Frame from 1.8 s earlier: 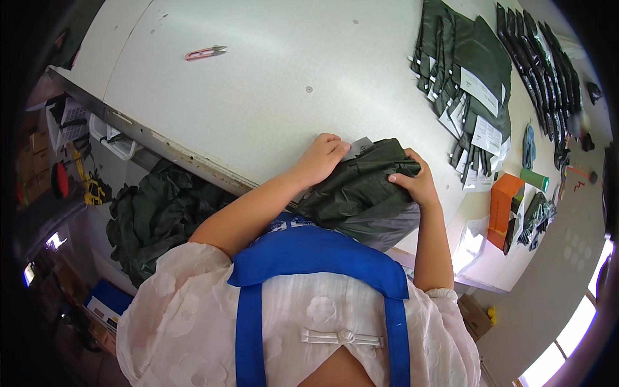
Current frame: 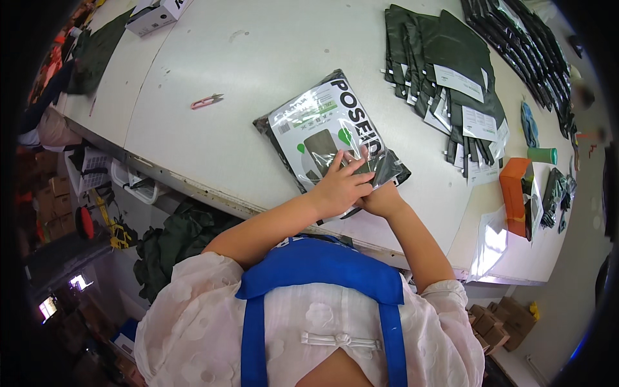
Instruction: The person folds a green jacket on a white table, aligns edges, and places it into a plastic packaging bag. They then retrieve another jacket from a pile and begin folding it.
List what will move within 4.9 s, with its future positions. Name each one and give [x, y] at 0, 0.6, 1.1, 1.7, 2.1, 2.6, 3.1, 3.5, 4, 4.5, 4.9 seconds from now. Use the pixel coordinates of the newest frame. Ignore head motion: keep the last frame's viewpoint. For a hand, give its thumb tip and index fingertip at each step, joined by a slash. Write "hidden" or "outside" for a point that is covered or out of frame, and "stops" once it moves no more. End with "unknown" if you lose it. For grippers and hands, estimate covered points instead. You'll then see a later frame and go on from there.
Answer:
green POSEIDON packaging bag with folded jacket: [327, 140] [325, 161] [326, 156] [329, 160] [376, 138] [315, 160] [329, 180] [343, 186] [344, 208] [350, 207] [351, 208]
left hand: [357, 194]/[365, 191] [293, 101]/[302, 106] [299, 93]/[306, 103] [307, 117]/[296, 103] [297, 95]/[291, 93] [291, 193]/[298, 178] [296, 220]/[294, 196] [296, 152]/[303, 150] [324, 173]/[327, 166] [329, 173]/[328, 168] [326, 181]/[327, 179]
right hand: [349, 195]/[343, 166] [346, 193]/[338, 168] [335, 193]/[329, 164] [390, 184]/[396, 172] [387, 206]/[416, 171] [359, 168]/[362, 167] [360, 218]/[364, 206] [342, 235]/[339, 234] [350, 160]/[350, 137] [362, 176]/[362, 157] [361, 180]/[359, 160]

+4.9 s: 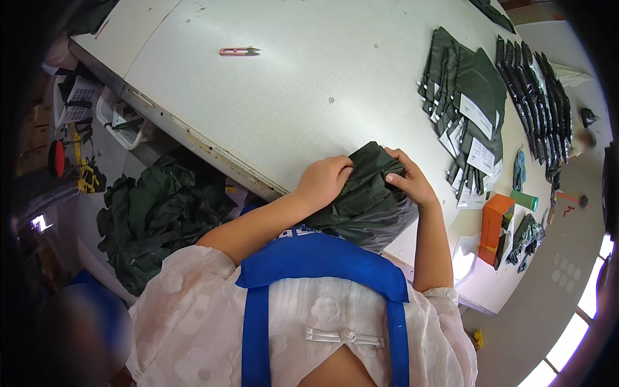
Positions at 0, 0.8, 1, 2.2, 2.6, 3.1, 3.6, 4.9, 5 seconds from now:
green POSEIDON packaging bag with folded jacket: [366, 201] [362, 205] [364, 209] [371, 206] [371, 203] [365, 196] [389, 191] stops
left hand: [348, 168]/[348, 167] [340, 185]/[340, 180] [346, 184]/[342, 178] [367, 162]/[365, 158] [372, 165]/[370, 161] [337, 178]/[341, 176] [345, 173]/[342, 172] [355, 167]/[353, 155] [363, 160]/[361, 151]
right hand: [384, 177]/[384, 158] [384, 179]/[381, 155] [386, 182]/[386, 159] [381, 174]/[386, 162] [380, 158]/[392, 142] [378, 184]/[395, 163] [359, 198]/[362, 184] [360, 185]/[378, 155] [361, 182]/[383, 152]

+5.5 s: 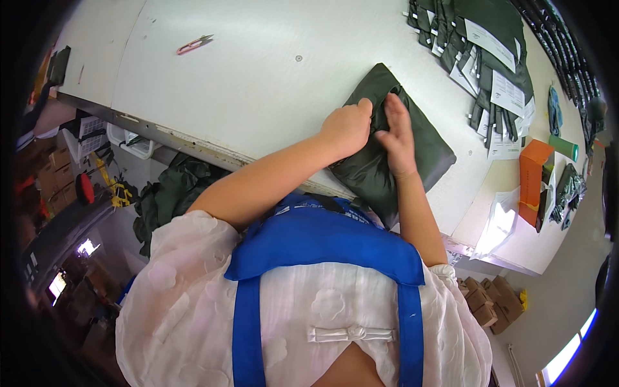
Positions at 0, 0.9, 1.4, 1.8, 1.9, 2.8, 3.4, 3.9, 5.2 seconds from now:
green POSEIDON packaging bag with folded jacket: [389, 145] [394, 142] [388, 145] [378, 147] [371, 149] [368, 152] [373, 153] [372, 155] [377, 206]
left hand: [371, 120]/[364, 116] [363, 127]/[355, 122] [339, 169]/[333, 167] [324, 183]/[317, 179] [316, 187]/[309, 183] [357, 136]/[341, 104] [351, 122]/[331, 106] [349, 123]/[332, 109] [373, 200]/[375, 166]
right hand: [376, 134]/[383, 100] [355, 159]/[353, 155] [369, 139]/[371, 137] [361, 133]/[366, 130] [353, 134]/[359, 130] [363, 162]/[396, 122] [357, 163]/[363, 150] [372, 138]/[378, 135] [398, 253]/[401, 239]

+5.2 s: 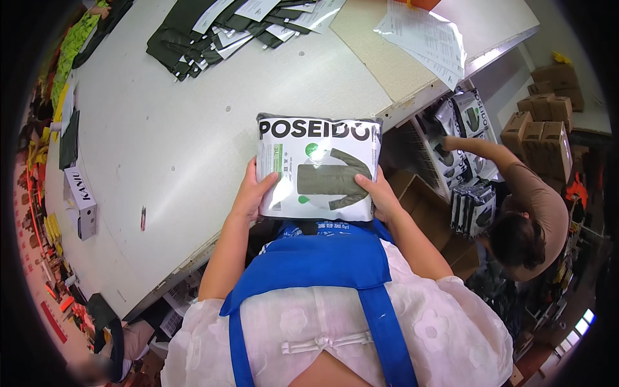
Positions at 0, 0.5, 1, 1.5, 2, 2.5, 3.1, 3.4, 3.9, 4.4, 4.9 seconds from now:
green POSEIDON packaging bag with folded jacket: [318, 167] [443, 162] [452, 139] hidden hidden hidden hidden hidden hidden hidden hidden
dark green hooded jacket: hidden hidden hidden hidden [264, 312] [272, 323] [165, 302] [137, 303] [162, 145] [183, 158] [163, 173]
left hand: [280, 174]/[266, 156] [367, 177]/[364, 143] [341, 188]/[338, 166] [272, 254]/[271, 250] [264, 316]/[272, 334] [267, 316]/[260, 314] [259, 317]/[240, 324] [202, 369]/[191, 374] [224, 221]/[207, 200] [158, 203]/[153, 196] [168, 260]/[163, 248]
right hand: [356, 175]/[362, 162] [470, 191]/[463, 180] [470, 163]/[479, 169] [296, 222]/[282, 211] [218, 249]/[215, 247] [243, 291]/[225, 296] [118, 321]/[108, 314] unknown

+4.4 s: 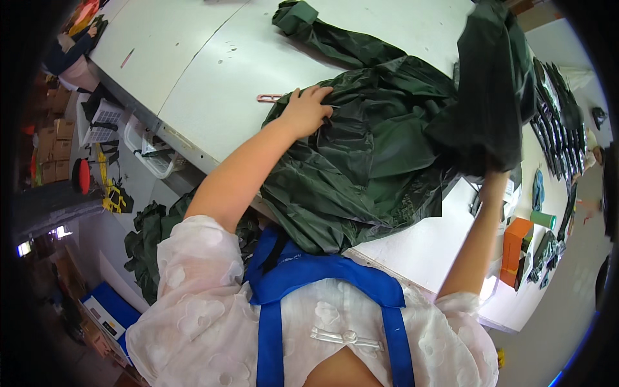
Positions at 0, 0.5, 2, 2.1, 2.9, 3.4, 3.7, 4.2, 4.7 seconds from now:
dark green hooded jacket: [377, 145] [387, 154] [422, 82] [418, 83] [406, 109] [415, 109] [406, 107] [404, 117] [398, 127]
left hand: [324, 123]/[331, 114] [265, 168]/[281, 158] [315, 93]/[314, 79] [312, 102]/[312, 90] [350, 176]/[369, 186] [363, 169]/[379, 165] [355, 160]/[373, 159] [310, 175]/[322, 169] [308, 175]/[318, 160]
right hand: [484, 155]/[495, 145] [506, 194]/[504, 172] [414, 190]/[405, 182] [406, 209]/[398, 202] [443, 168]/[442, 154] [402, 209]/[410, 191] [392, 217]/[410, 202] [431, 229]/[436, 220] [380, 227]/[394, 210]

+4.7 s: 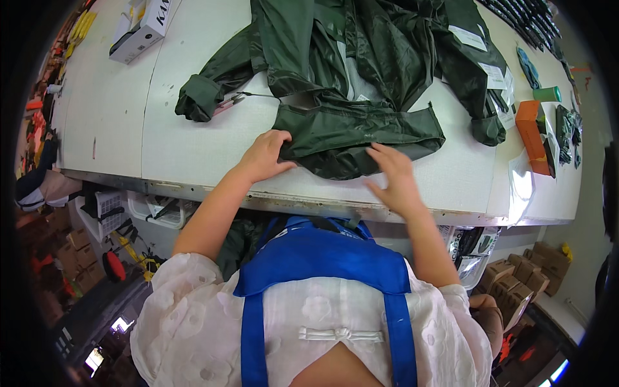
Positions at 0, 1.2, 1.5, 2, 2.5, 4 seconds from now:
dark green hooded jacket: [348, 68] [348, 84] [347, 79] [353, 78] [353, 77] [345, 72]
left hand: [289, 156]/[290, 137] [342, 217]/[356, 211] [282, 165]/[258, 150] [357, 181]/[361, 164] [335, 175]/[343, 164] [350, 189]/[353, 176]
right hand: [379, 169]/[384, 146] [396, 155]/[402, 143] [320, 203]/[333, 163] [391, 181]/[401, 175] [349, 176]/[344, 154] [373, 151]/[386, 149]

